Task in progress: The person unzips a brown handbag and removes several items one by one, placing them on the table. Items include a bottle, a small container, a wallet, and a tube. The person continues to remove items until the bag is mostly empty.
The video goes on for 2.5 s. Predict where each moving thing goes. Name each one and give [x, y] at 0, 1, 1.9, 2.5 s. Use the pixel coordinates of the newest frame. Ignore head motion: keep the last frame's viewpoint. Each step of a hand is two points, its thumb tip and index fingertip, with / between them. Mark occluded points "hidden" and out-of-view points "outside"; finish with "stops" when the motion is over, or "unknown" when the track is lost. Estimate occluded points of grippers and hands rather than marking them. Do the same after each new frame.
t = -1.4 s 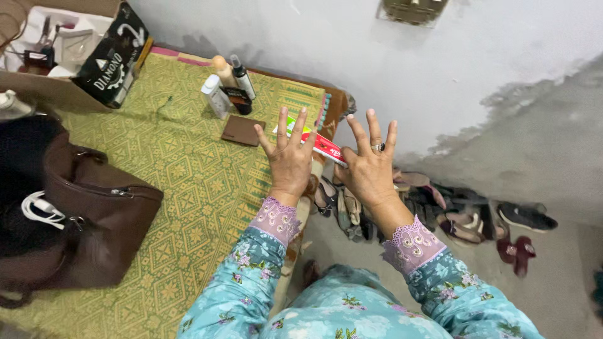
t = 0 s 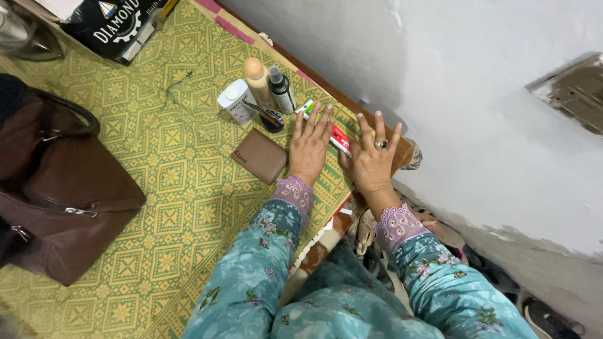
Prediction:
red, white and green toothpaste tube: [332, 133] [312, 142] [312, 142] hidden
left hand: [325, 138]/[330, 118] [290, 183]/[291, 153] outside/[72, 319] outside
right hand: [345, 153]/[352, 146] [299, 181]/[305, 143] [115, 333]/[93, 299] outside

